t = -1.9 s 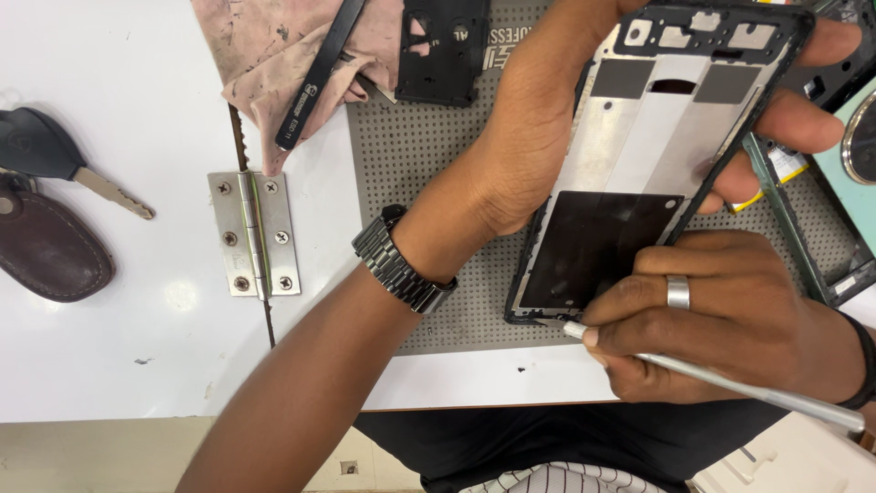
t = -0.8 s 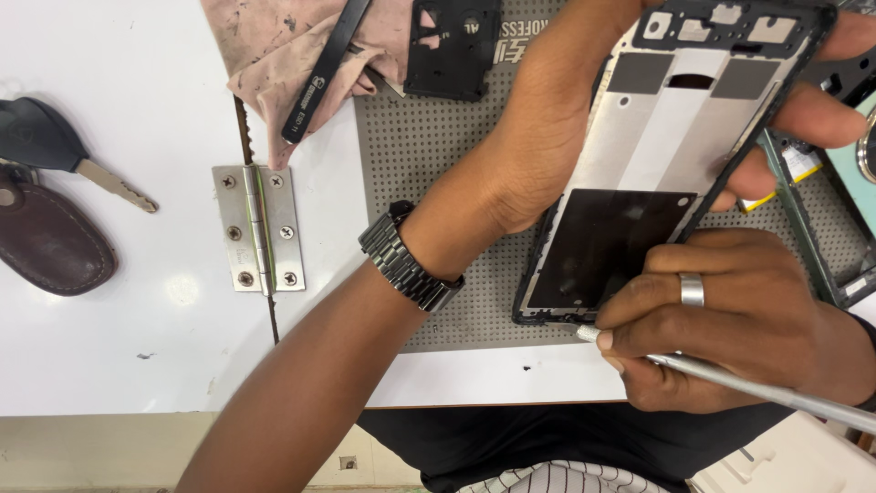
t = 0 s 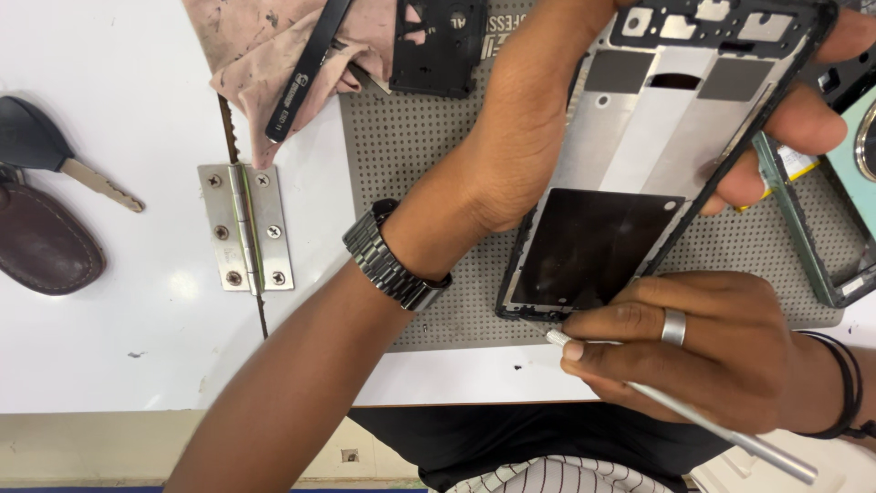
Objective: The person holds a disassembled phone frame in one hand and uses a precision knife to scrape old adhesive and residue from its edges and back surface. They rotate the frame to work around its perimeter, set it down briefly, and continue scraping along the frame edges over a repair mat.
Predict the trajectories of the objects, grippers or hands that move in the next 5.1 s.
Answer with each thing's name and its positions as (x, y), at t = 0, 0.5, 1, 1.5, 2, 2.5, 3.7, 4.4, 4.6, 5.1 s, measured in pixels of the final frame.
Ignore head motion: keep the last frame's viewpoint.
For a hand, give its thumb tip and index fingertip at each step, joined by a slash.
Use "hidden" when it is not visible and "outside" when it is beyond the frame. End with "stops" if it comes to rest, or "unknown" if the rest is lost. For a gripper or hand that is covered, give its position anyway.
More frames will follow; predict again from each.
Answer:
black and silver phone frame: (643, 162) (652, 159) (651, 157) (654, 156) (617, 167) (477, 312) (477, 157) (478, 167) (477, 181) (479, 210)
silver precision knife: (677, 405) (682, 401) (696, 397) (698, 393) (743, 353) (773, 289) (730, 268) (720, 280) (720, 290) (704, 304)
left hand: outside/(787, 25) (590, 39)/(650, 34) (597, 64)/(651, 28) (595, 93)/(641, 28) (603, 195)/outside (515, 492)/outside (346, 133)/(387, 160) (342, 106)/(378, 186) (388, 108)/(446, 196) (365, 220)/(357, 263)
right hand: (568, 369)/(580, 347) (604, 387)/(603, 354) (604, 386)/(610, 352) (605, 379)/(618, 350) (646, 332)/(647, 306) (651, 263)/(680, 245) (609, 250)/(637, 232) (609, 258)/(635, 239) (610, 254)/(637, 243) (595, 272)/(623, 244)

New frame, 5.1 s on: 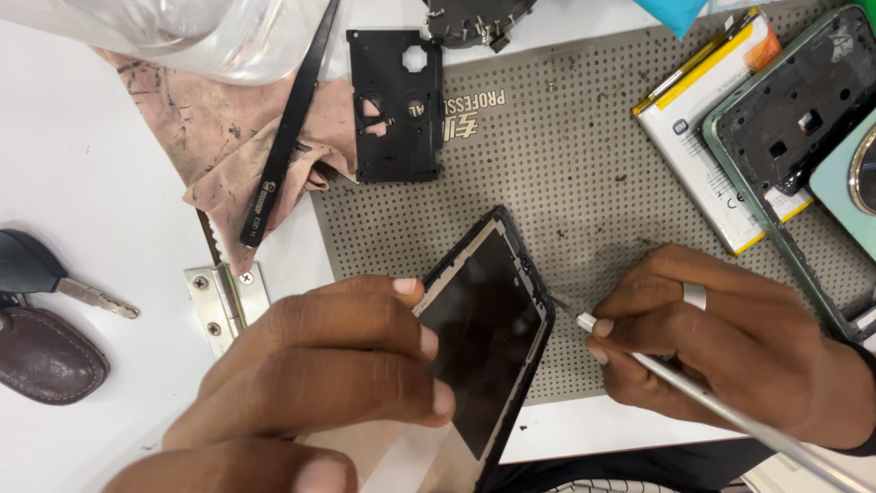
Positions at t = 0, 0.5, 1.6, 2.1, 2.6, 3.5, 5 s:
black and silver phone frame: (452, 383) (446, 409) stops
silver precision knife: (705, 398) (707, 405) (699, 404) (695, 407) (682, 404) (664, 407) (665, 398)
left hand: (336, 436)/(338, 452) (368, 484)/(332, 468) outside/(338, 469) outside/(337, 468) (395, 460)/(369, 460) (409, 435)/(405, 427) (434, 455)/(403, 434)
right hand: (592, 359)/(617, 333) (599, 353)/(627, 341) (594, 361)/(619, 338) (590, 362)/(607, 338) (586, 352)/(608, 340) (577, 339)/(601, 334) (588, 328)/(610, 325)

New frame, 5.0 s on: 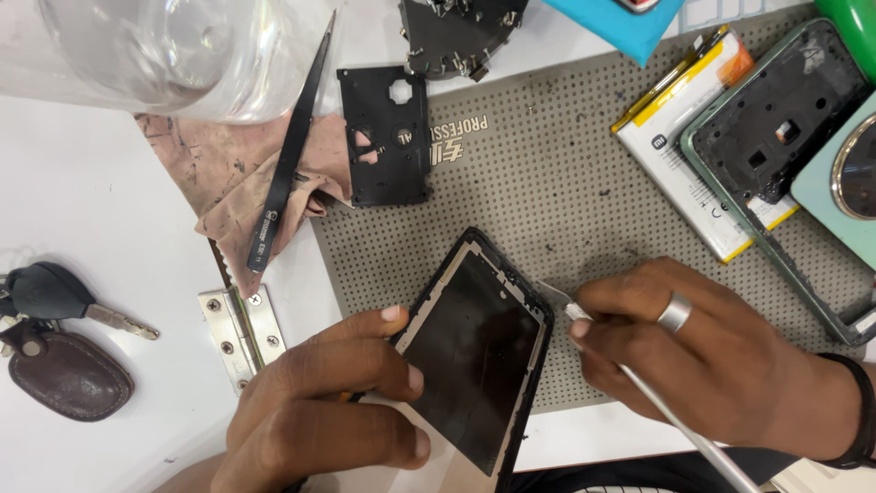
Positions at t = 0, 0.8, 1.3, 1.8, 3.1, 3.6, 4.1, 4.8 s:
black and silver phone frame: (441, 416) (438, 417) (432, 416) (433, 419) (435, 409) (433, 410) (437, 408) (429, 402)
silver precision knife: (660, 407) (666, 411) (674, 409) (681, 403) (671, 403) (670, 402) (664, 394) (671, 404)
left hand: (425, 464)/(398, 445) (409, 454)/(395, 435) (399, 460)/(390, 435) (405, 464)/(391, 439) (411, 440)/(391, 430) (406, 450)/(387, 430) (415, 438)/(394, 432) (389, 432)/(380, 414)
right hand: (585, 338)/(604, 336) (597, 345)/(625, 349) (586, 370)/(611, 355) (588, 358)/(608, 345) (582, 365)/(605, 349) (583, 364)/(605, 348) (574, 355)/(588, 336) (624, 347)/(642, 352)

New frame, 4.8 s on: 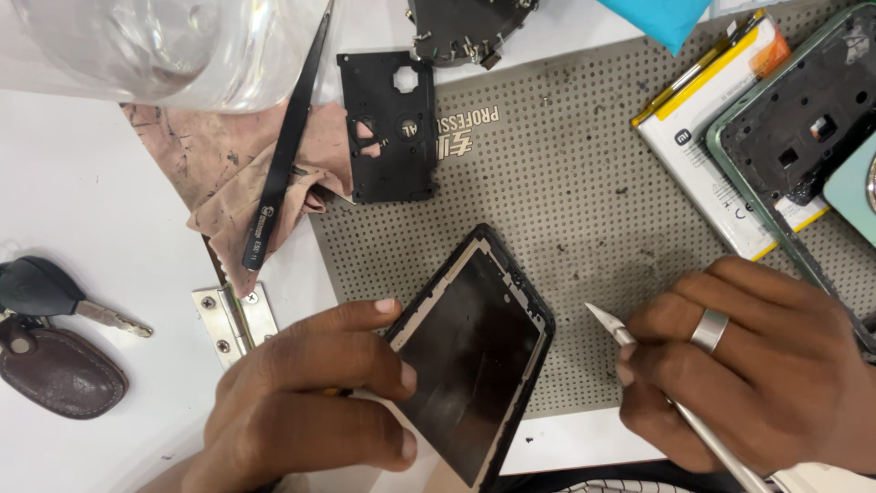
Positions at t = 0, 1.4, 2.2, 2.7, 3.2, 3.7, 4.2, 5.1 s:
black and silver phone frame: (435, 418) (475, 409) (497, 412) (512, 420) (546, 413) (536, 389) (530, 379) (545, 403)
silver precision knife: (684, 414) (632, 377) (652, 391) (668, 404) (624, 391) (605, 386) (615, 400) (635, 403)
left hand: (393, 450)/(383, 428) (366, 419)/(375, 387) (439, 473)/(464, 463) (488, 438)/(535, 442) (492, 402)/(520, 388) (508, 414)/(532, 406) (502, 425)/(538, 411) (503, 405)/(506, 393)
right hand: (636, 352)/(655, 358) (569, 364)/(590, 348) (581, 369)/(612, 357) (597, 387)/(622, 362) (576, 399)/(564, 345) (561, 386)/(572, 356) (568, 396)/(582, 369) (585, 406)/(589, 371)

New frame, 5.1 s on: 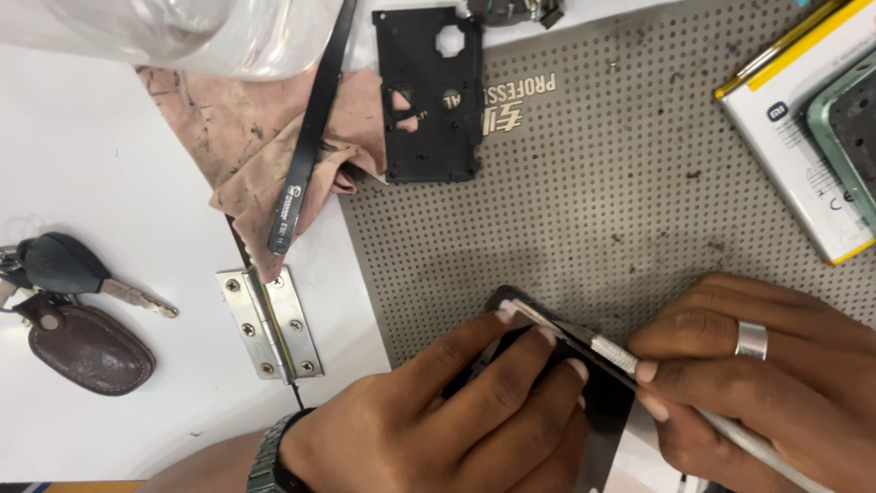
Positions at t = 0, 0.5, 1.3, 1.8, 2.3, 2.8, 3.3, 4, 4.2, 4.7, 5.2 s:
black and silver phone frame: (605, 411) (613, 396) (587, 381) (589, 415) outside (682, 470) (616, 438) (623, 477) stops
silver precision knife: (705, 414) (686, 402) (647, 394) (647, 400) (749, 455) (793, 410) (710, 392) (729, 422) (743, 430) (763, 428) (731, 407)
left hand: (556, 410)/(559, 396) (551, 412)/(565, 384) (564, 404)/(568, 374) (553, 419)/(553, 384) (587, 456)/(544, 450) (539, 367)/(558, 386) (501, 320)/(491, 338) (519, 366)/(509, 381) (525, 367)/(515, 379) (532, 371)/(515, 383) (522, 367)/(512, 378)
right hand: (643, 411)/(651, 374) (620, 393)/(625, 356) (606, 378)/(614, 362) (598, 394)/(607, 361) (653, 416)/(656, 398) (678, 367)/(704, 342) (633, 330)/(662, 314) (653, 355)/(663, 327) (662, 354)/(673, 331) (665, 347)/(697, 336) (641, 336)/(665, 323)

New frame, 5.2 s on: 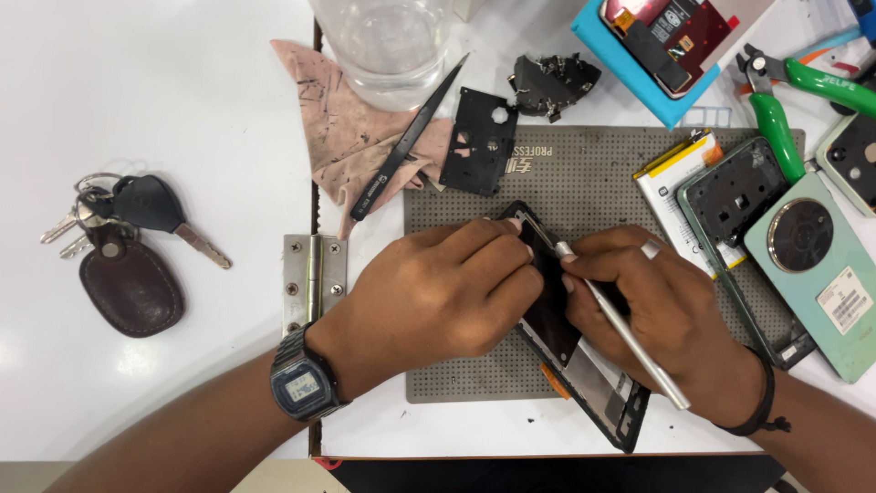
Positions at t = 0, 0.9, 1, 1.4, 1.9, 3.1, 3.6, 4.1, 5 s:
black and silver phone frame: (564, 334) (564, 328) (564, 329) (566, 331) (568, 330) (582, 331) (584, 332) stops
silver precision knife: (616, 319) (627, 326) (622, 324) (628, 331) (622, 322) (631, 314) (614, 298) (619, 298) (621, 297)
left hand: (512, 276)/(509, 275) (512, 272)/(509, 270) (512, 270)/(508, 272) (509, 269)/(506, 273) (515, 273)/(512, 271) (526, 265)/(520, 270) (527, 268)/(521, 269) (529, 268)/(523, 270) (521, 271)/(522, 270)
right hand: (571, 288)/(584, 269) (581, 291)/(597, 275) (577, 288)/(591, 269) (586, 294)/(599, 273) (584, 292)/(595, 270) (581, 285)/(596, 259) (570, 273)/(585, 252) (570, 270)/(588, 255) (572, 263)/(585, 246)

